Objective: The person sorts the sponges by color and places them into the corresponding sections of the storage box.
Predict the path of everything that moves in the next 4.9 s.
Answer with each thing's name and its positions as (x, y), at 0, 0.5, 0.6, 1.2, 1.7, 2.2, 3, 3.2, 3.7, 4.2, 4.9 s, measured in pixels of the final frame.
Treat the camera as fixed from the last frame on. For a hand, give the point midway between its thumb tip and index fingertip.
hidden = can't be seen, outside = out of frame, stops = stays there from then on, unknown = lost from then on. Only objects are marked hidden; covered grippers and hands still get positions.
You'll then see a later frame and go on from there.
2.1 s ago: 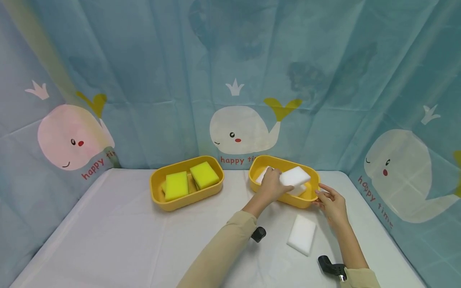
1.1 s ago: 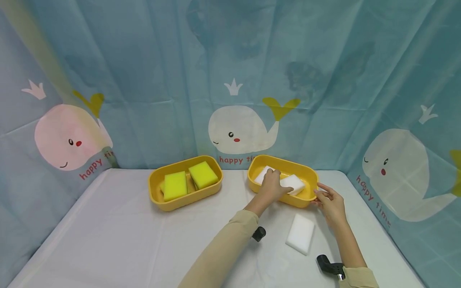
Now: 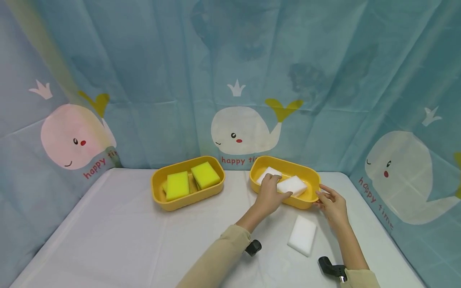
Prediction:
white sponge: (303, 235) (303, 235) (303, 235) (303, 235) (303, 235) (303, 235) (305, 235) (305, 235) (306, 235) (305, 232) (302, 225)
left hand: (283, 187) (285, 199) (285, 202) (286, 213) (290, 220) (295, 226) (303, 239) (304, 241) (304, 241) (302, 239) (294, 231)

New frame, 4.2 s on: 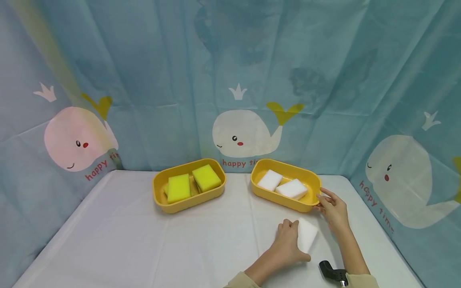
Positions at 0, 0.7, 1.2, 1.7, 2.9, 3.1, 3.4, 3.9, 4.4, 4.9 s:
white sponge: (306, 235) (302, 229) (303, 229) (300, 227) (294, 215) (294, 213) (295, 207) (291, 195) (289, 185) (287, 178)
left hand: (303, 242) (295, 234) (294, 234) (290, 232) (284, 219) (284, 217) (284, 211) (282, 198) (280, 188) (278, 181)

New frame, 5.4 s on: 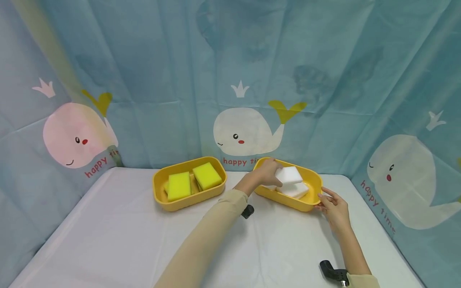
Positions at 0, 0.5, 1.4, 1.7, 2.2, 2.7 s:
left hand: (280, 178) (275, 175) (265, 178) (260, 180) (247, 181) (227, 177)
right hand: (319, 193) (319, 192) (317, 185) (314, 183) (312, 183) (310, 181)

